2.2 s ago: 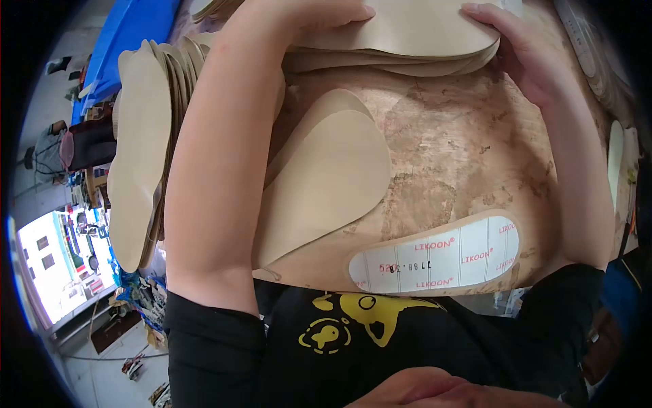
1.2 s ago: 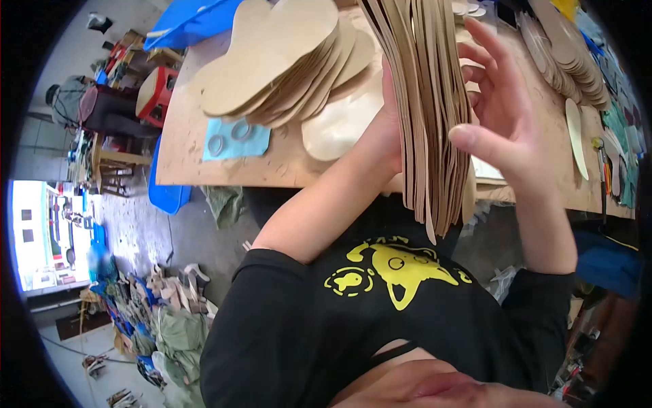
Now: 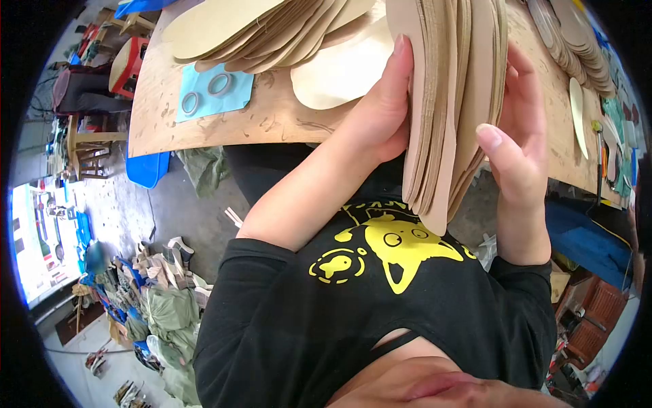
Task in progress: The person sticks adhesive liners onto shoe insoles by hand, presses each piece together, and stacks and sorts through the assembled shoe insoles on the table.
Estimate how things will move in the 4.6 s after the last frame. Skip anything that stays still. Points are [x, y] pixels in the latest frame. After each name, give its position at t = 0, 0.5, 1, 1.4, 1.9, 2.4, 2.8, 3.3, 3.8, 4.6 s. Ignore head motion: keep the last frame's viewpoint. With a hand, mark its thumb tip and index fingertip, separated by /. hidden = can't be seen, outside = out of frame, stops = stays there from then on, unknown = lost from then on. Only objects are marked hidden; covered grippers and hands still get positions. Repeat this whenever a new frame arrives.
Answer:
thick stack of thin tan insoles: [448, 102] [446, 102] [454, 107] [455, 110] [455, 108] [493, 92] [527, 54] outside [446, 1] [446, 1]
single tan insole: [344, 69] [344, 69] [344, 69] [344, 69] [344, 69] [344, 69] [344, 69] [378, 59] [373, 69] [364, 104]
small stack of insoles with white printed liners: [480, 122] [480, 122] [480, 122] [480, 122] [480, 122] [480, 122] [480, 122] [480, 122] [464, 120] [407, 110]
right hand: [486, 127]/[499, 39] [492, 127]/[498, 45] [496, 131]/[501, 45] [509, 114]/[502, 46] [507, 107]/[498, 50] [524, 85]/[513, 65] [570, 66]/[555, 46] outside [485, 127]/[473, 77] [421, 80]/[408, 77]

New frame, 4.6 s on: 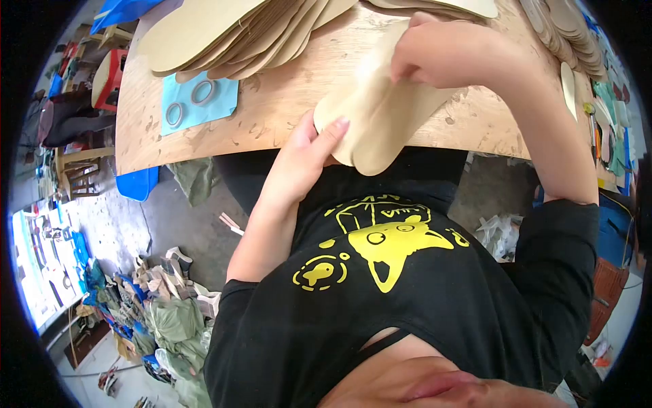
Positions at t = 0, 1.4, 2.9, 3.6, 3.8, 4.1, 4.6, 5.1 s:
single tan insole: [354, 100] [413, 79] hidden hidden hidden hidden hidden hidden
small stack of insoles with white printed liners: [402, 107] [430, 81] [363, 77] [341, 73] [320, 71] [283, 98] [302, 117] [333, 77]
left hand: [346, 125]/[346, 108] [436, 176]/[408, 117] [381, 80]/[352, 48] [350, 45]/[331, 41] [335, 44]/[322, 27] [334, 52]/[318, 31] [329, 49]/[321, 31] [332, 28]/[311, 11]
right hand: [417, 76]/[403, 73] [441, 82]/[415, 60] [384, 95]/[408, 51] [398, 49]/[388, 42] [394, 27]/[390, 14] [353, 10]/outside [360, 51]/[359, 46] [371, 39]/[355, 40]

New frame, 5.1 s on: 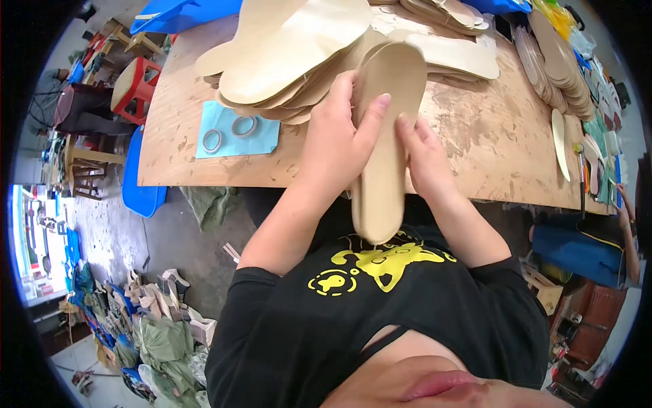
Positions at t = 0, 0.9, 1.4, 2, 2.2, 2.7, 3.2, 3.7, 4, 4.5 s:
small stack of insoles with white printed liners: [387, 143] [373, 57] [417, 64] [422, 69] [417, 81] [383, 129] [383, 129] [383, 129] [383, 129] hidden
large stack of lined tan insoles: [295, 59] [298, 55] [310, 54] [316, 59] [311, 61] [300, 71] [300, 71] [300, 71] [306, 73] [330, 77]
left hand: [386, 103]/[367, 83] [262, 85]/[241, 72] [324, 61]/[328, 33] [322, 60]/[326, 44] [314, 49]/[299, 16] [333, 42]/[338, 14] [245, 46]/[231, 31] [279, 36]/[276, 24] [300, 43]/[284, 26] [297, 56]/[309, 30]
right hand: [406, 110]/[390, 106] [374, 28]/[344, 38] [402, 45]/[379, 51] [406, 44]/[388, 49] [425, 54]/[422, 60] [384, 47]/[378, 45] [394, 46]/[372, 47] [384, 42]/[363, 44] [362, 35]/[356, 40] [352, 40]/[338, 47]

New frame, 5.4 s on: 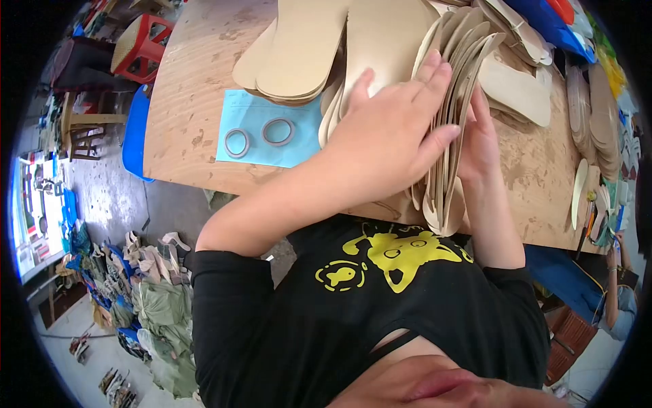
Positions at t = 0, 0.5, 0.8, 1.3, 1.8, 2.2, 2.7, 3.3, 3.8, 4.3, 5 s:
large stack of lined tan insoles: [443, 122] [466, 124] [471, 130] [464, 135] [456, 130] [448, 126] [452, 124] [454, 125] [485, 132] [506, 159] [518, 205]
left hand: [447, 133]/[440, 65] [375, 151]/[349, 96] [375, 159]/[350, 104] [394, 177]/[382, 108] [412, 196]/[407, 137] [398, 155]/[357, 96] [408, 141]/[382, 89] [433, 118]/[386, 48] [471, 158]/[448, 61] [486, 196]/[504, 115] [516, 206]/[519, 153]
right hand: [483, 83]/[432, 70] [477, 89]/[444, 84] [481, 95]/[440, 80] [483, 98]/[454, 89] unknown

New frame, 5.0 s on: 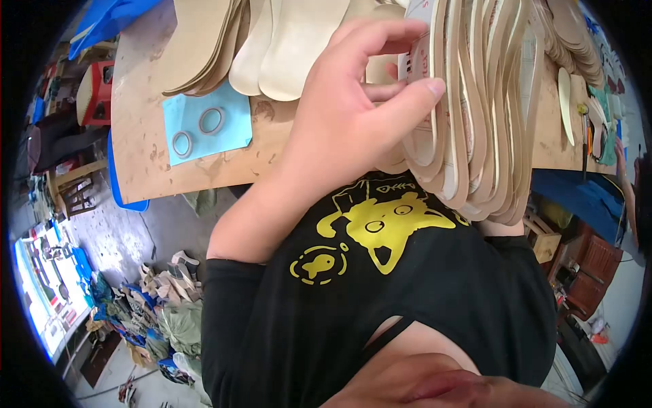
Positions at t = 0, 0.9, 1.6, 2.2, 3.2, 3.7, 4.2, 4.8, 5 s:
large stack of lined tan insoles: [474, 107] [417, 111] [433, 88] [449, 120] [473, 15] [441, 102] [507, 43] [448, 113] [441, 115]
left hand: [434, 87]/[419, 28] [409, 86]/[385, 83] [422, 81]/[387, 34] [400, 118]/outside [435, 99]/outside [412, 111]/[412, 11] [493, 31]/outside [438, 119]/[381, 68] [438, 84]/[362, 35]
right hand: [485, 72]/[447, 70] [452, 66]/[427, 72] [460, 74]/[441, 52] [465, 94]/[469, 43] [453, 54]/[455, 20] [461, 86]/[463, 47] [489, 33]/[471, 19] [469, 63]/[471, 42] [453, 30]/outside

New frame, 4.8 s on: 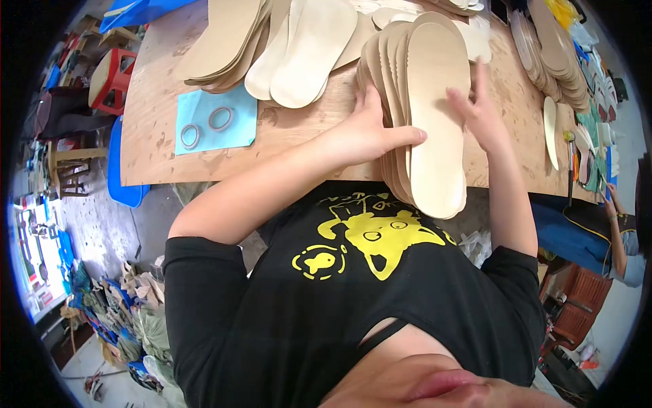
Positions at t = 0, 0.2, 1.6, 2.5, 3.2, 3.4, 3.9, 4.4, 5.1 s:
large stack of lined tan insoles: [423, 117] [414, 113] [377, 143] stops
small bunch of glossy tan insoles: [304, 51] [304, 51] [314, 42] [274, 117] [294, 60] [273, 68] [291, 113] [301, 112] [308, 112]
left hand: [418, 128]/[374, 88] [419, 99]/[361, 58] [316, 47]/[288, 37] [248, 90]/[233, 62] [299, 118]/[251, 49] [263, 83]/[260, 53] [220, 70]/[278, 39] [236, 70]/[291, 37] [249, 66]/[306, 36]
right hand: [446, 81]/[453, 67] [433, 53]/[446, 23] [297, 64]/[301, 69] [297, 110]/[294, 48] [297, 101]/[298, 53] [279, 98]/[280, 52] [284, 101]/[278, 41] [322, 87]/[295, 17] [322, 110]/[304, 70]

